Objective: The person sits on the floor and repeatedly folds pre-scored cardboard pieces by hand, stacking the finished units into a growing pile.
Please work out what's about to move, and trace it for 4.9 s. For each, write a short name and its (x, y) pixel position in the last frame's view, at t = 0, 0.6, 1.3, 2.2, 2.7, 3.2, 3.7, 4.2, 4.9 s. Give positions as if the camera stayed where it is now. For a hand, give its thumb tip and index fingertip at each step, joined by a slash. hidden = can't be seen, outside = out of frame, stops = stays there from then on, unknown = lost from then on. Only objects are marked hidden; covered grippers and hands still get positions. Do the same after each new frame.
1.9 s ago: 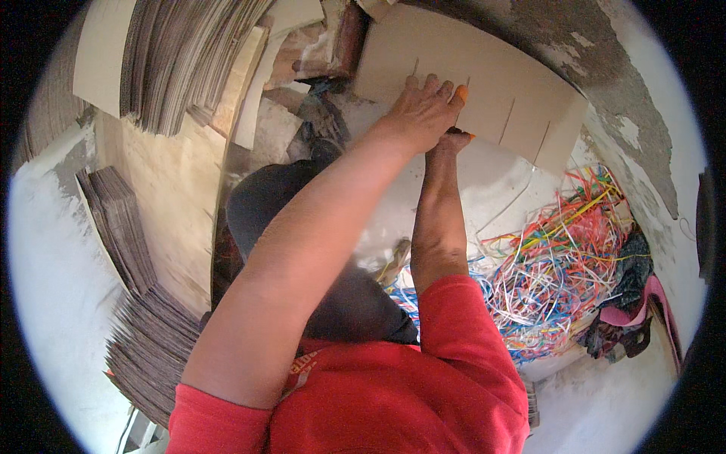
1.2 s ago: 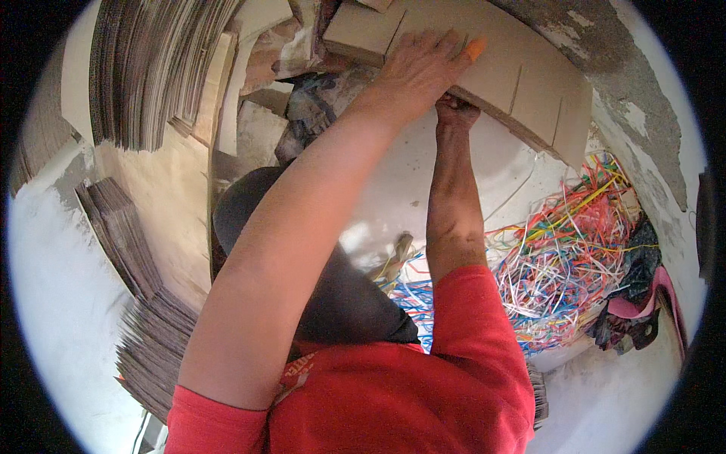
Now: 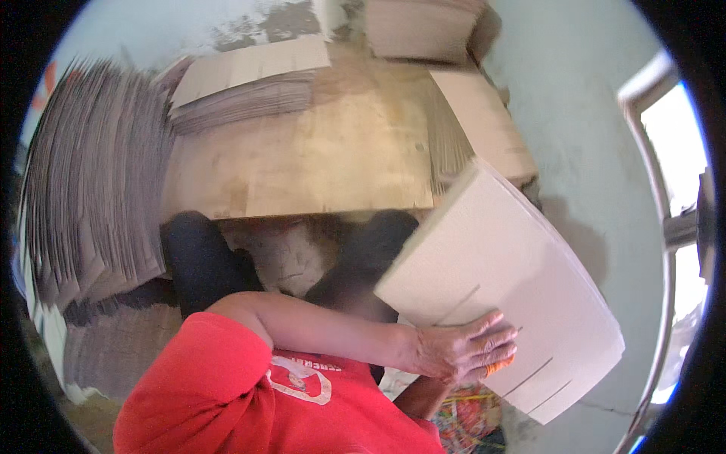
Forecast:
stack of flat slotted cardboard sheets: (505, 284) (246, 50) (230, 56) (238, 62) (242, 62) (234, 55) stops
thick stack of slotted cardboard sheets: (422, 28) (422, 28) (422, 28) (422, 28) (422, 28) (422, 28) (406, 19) (416, 34) (424, 36)
left hand: (473, 375)/(507, 358) (209, 83)/(221, 49) (190, 102)/(174, 101) (226, 94)/(231, 94) (240, 94)/(247, 98) (353, 71)/(339, 57) (363, 17)/(346, 1) (375, 20)/(368, 10) (350, 15)/(352, 14)
right hand: (455, 317)/(448, 304) (272, 81)/(263, 72) (354, 73)/(366, 74) (328, 66)/(332, 60) (333, 65)/(334, 63) (423, 52)/(437, 45) (480, 19)/(486, 24) (476, 4)/(469, 7) (482, 36)/(477, 33)

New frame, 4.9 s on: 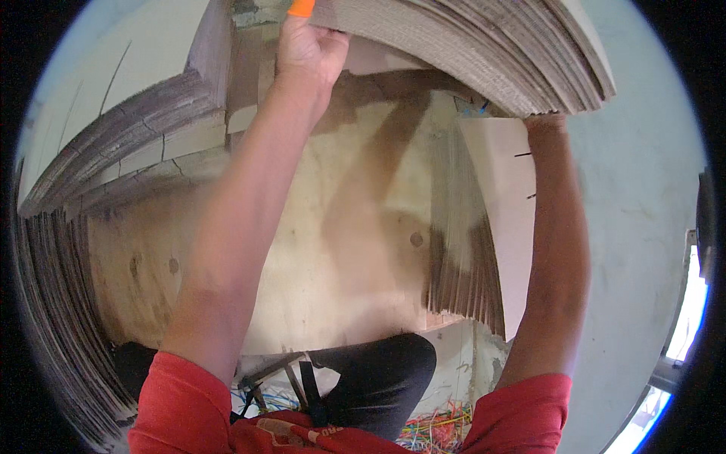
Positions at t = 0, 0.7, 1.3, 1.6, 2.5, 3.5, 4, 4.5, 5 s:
thick stack of slotted cardboard sheets: (476, 51) (507, 194) (326, 313) (440, 244) (446, 263) (431, 245) (443, 211) (431, 224) (431, 224)
left hand: outside (273, 170)/(279, 96) (188, 288)/(208, 250) (303, 217)/(307, 183) (317, 301)/(330, 245) (352, 309)/(333, 254) (408, 312)/(386, 261) (338, 310)/(320, 274) (305, 311)/(287, 279)
right hand: (559, 61)/(546, 48) (562, 313)/(557, 284) (377, 403)/(364, 384) (421, 367)/(401, 355) (512, 354)/(536, 332) (506, 330)/(529, 305) (517, 304)/(526, 278) (554, 298)/(569, 267) (493, 86)/(498, 26)

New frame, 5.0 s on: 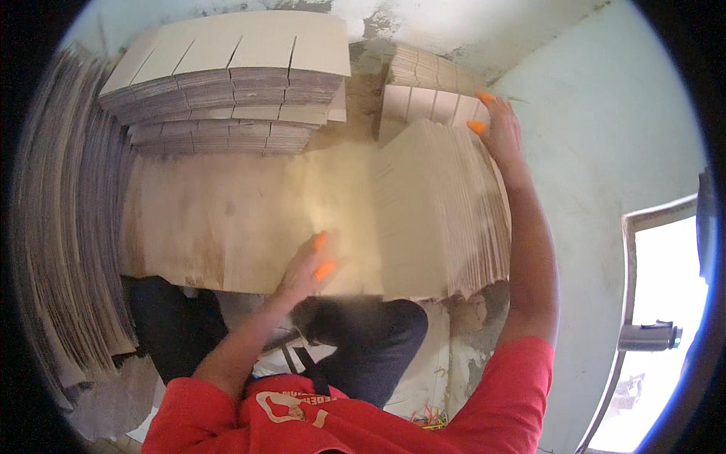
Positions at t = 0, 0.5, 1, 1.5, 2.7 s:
thin bundle of slotted cardboard sheets: (434, 108) (431, 116) (432, 119) (526, 72) (309, 239)
left hand: (332, 265)/(324, 235) (332, 267)/(341, 250) (333, 268)/(331, 242) (334, 266)/(330, 237) (240, 202)/(257, 188)
right hand: (472, 122)/(479, 90) (408, 99)/(400, 74) (421, 101)/(411, 83) (561, 61)/(577, 53) (378, 349)/(424, 294)

